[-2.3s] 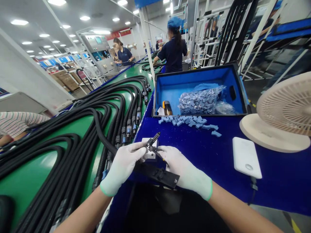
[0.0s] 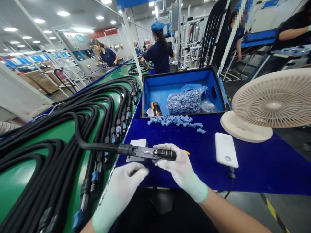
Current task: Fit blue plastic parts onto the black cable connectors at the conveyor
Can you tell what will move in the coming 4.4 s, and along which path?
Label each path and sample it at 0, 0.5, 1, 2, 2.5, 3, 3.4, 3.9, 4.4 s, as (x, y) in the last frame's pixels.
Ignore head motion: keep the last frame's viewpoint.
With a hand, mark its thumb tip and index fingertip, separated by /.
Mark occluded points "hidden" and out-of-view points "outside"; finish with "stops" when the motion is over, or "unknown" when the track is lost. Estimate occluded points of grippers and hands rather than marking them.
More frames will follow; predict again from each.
black corrugated hose with connector: (84, 144) (77, 118) (76, 132) (74, 153) (77, 162) hidden hidden hidden hidden
black corrugated hose with connector: hidden hidden hidden hidden (56, 174) (47, 161) (89, 158) (92, 147) (94, 145)
yellow and black pliers: (186, 153) (186, 153) (186, 153) (186, 153) (186, 153) (186, 153) (164, 155) (150, 157) (152, 157)
small blue plastic part: hidden hidden (159, 131) (53, 223) outside hidden hidden hidden hidden
left hand: (143, 165)/(144, 166) (113, 133)/(112, 131) unknown
right hand: (157, 170)/(153, 154) (168, 126)/(167, 126) (161, 135)/(158, 132) (127, 153)/(128, 153) (124, 157)/(123, 158) (117, 222)/(105, 203) (163, 170)/(166, 161) (156, 169)/(147, 169) (156, 165)/(150, 163)

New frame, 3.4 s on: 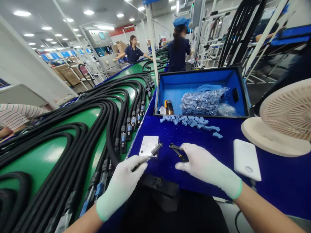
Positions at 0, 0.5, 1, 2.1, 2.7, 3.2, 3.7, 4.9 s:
black corrugated hose with connector: (110, 146) (114, 136) (115, 135) (117, 137) (124, 139) (124, 129) (115, 101) (93, 116)
yellow and black pliers: (181, 153) (169, 153) (169, 154) (192, 150) stops
left hand: (147, 164)/(151, 159) (153, 144)/(154, 139) (154, 147)/(156, 141) (163, 152)/(168, 145) (170, 163)/(177, 156) (154, 154)/(156, 156) (138, 123)/(137, 120) (105, 142)/(104, 135)
right hand: (177, 169)/(179, 160) (171, 166)/(163, 165) (170, 163)/(164, 159) (171, 172)/(168, 159) (175, 173)/(171, 156) (172, 167)/(172, 149) (194, 125)/(194, 125) (141, 147)/(141, 147)

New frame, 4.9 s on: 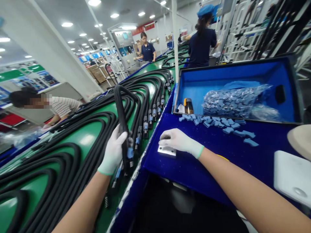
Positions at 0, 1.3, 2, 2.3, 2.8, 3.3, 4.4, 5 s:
black corrugated hose with connector: hidden (92, 135) (132, 132) (136, 126) (138, 127) (141, 126) (142, 136) (132, 132)
yellow and black pliers: (223, 158) (223, 158) (201, 153) (189, 156) (186, 156) (185, 154) (210, 156) (210, 156)
small blue plastic part: (130, 153) (103, 215) hidden hidden hidden hidden hidden hidden
right hand: (161, 144)/(161, 143) (144, 203)/(135, 179) (208, 162)/(206, 163) (187, 168)/(176, 160) (186, 167)/(184, 161) (187, 159)/(189, 161) (196, 174)/(189, 142) (187, 156)/(187, 150)

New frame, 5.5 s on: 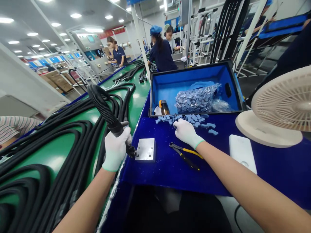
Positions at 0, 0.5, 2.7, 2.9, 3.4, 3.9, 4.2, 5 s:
black corrugated hose with connector: (102, 107) (114, 110) hidden hidden hidden hidden hidden hidden
black corrugated hose with connector: hidden hidden (41, 159) (73, 161) (59, 162) (94, 161) (94, 151) (97, 150)
yellow and black pliers: (185, 153) (185, 153) (185, 153) (185, 153) (185, 153) (180, 151) (171, 156) (160, 164)
left hand: (131, 128)/(129, 124) (135, 130)/(134, 127) (66, 176)/(72, 173) (105, 193)/(107, 181) (114, 189)/(121, 178) (138, 166)/(140, 159) (140, 156)/(142, 152) (143, 151)/(147, 147)
right hand: (179, 129)/(176, 127) (172, 128)/(171, 126) (114, 217)/(104, 192) (142, 211)/(127, 195) (144, 189)/(134, 170) (186, 161)/(186, 159) (178, 162)/(174, 162) (157, 171)/(157, 171)

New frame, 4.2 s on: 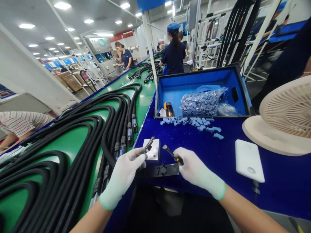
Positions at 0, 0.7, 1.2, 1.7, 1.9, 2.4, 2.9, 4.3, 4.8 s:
black corrugated hose with connector: (105, 148) (108, 146) (108, 147) (110, 144) (112, 148) (109, 150) (104, 126) (84, 129) (93, 168)
yellow and black pliers: (176, 157) (166, 164) (164, 158) (192, 155) stops
small blue plastic part: hidden hidden hidden (222, 136) (222, 136) (222, 136) (216, 135) (93, 176) (87, 229)
left hand: (147, 154)/(148, 151) (150, 150)/(153, 146) (157, 146)/(158, 141) (160, 157)/(165, 150) (163, 165)/(172, 163) (162, 163)/(161, 145) (129, 139)/(130, 136) (92, 153)/(94, 149) (78, 218)/(77, 207)
right hand: (182, 163)/(179, 163) (162, 171)/(162, 171) (166, 165)/(167, 166) (171, 173)/(169, 156) (168, 175)/(165, 153) (169, 170)/(166, 152) (216, 138)/(221, 139) (143, 150)/(144, 149) (143, 151)/(142, 153)

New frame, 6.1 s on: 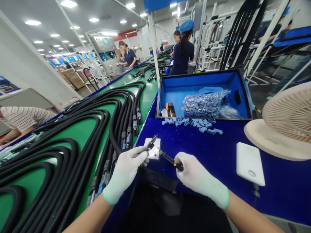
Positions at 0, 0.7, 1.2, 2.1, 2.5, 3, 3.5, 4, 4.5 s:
black corrugated hose with connector: (113, 137) (117, 135) (119, 136) (119, 140) (121, 151) (115, 152) (122, 125) (126, 104) (130, 104)
yellow and black pliers: (174, 162) (172, 164) (181, 162) (209, 158) (209, 158) (209, 158) (209, 158) (209, 158) hidden
small blue plastic part: hidden hidden hidden (170, 122) (170, 122) (170, 122) (165, 122) (162, 128) (141, 141)
left hand: (147, 153)/(149, 148) (153, 154)/(155, 151) (160, 148)/(162, 141) (163, 160)/(171, 154) (165, 167)/(174, 165) (164, 169)/(163, 155) unknown
right hand: (182, 169)/(179, 168) (176, 169)/(165, 166) unknown

